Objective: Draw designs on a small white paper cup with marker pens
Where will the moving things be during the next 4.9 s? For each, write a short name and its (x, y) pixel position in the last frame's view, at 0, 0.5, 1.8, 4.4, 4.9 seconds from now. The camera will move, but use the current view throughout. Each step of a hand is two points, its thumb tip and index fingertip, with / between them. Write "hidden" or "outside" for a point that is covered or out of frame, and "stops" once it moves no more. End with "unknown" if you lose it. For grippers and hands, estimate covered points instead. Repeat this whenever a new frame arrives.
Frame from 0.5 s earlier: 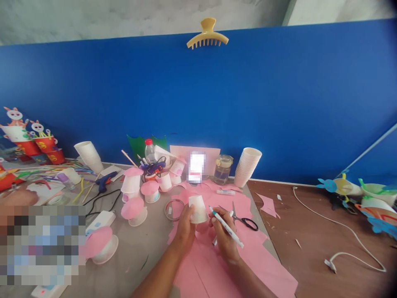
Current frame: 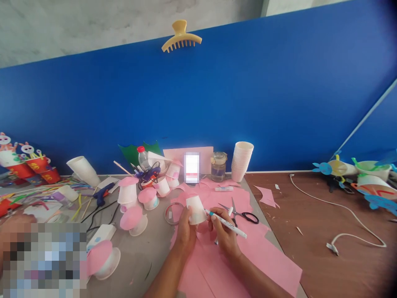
right hand: (213, 214)/(210, 212) (212, 217)/(209, 216) (211, 217)/(208, 217) (212, 212)/(212, 217) (211, 216)/(211, 223)

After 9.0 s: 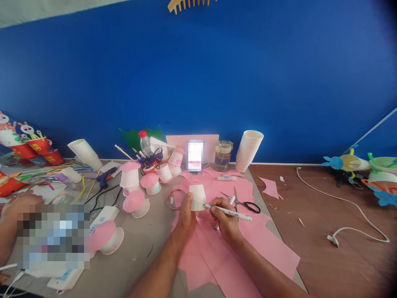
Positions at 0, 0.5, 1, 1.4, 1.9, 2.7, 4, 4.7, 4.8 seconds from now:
right hand: (211, 206)/(211, 207) (213, 206)/(213, 206) (213, 205)/(214, 208) (212, 206)/(212, 208) (213, 207)/(213, 209) (212, 209)/(212, 212) (212, 206)/(212, 210) (216, 202)/(216, 193) (214, 205)/(215, 194)

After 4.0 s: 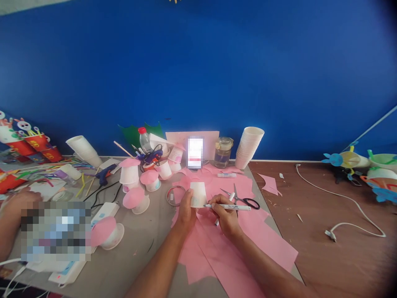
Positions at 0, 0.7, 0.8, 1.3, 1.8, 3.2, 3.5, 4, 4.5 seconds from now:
white marker pen with light blue band: (228, 207) (229, 210) (227, 213) (227, 214) (226, 216) (227, 208) (230, 208) (227, 208) (231, 209)
right hand: (212, 203)/(213, 206) (217, 198)/(217, 189) (214, 202)/(215, 190) (213, 203)/(215, 192) (213, 203)/(213, 192) (212, 203)/(211, 207) (216, 201)/(214, 205) (214, 203)/(212, 208) (218, 199)/(215, 204)

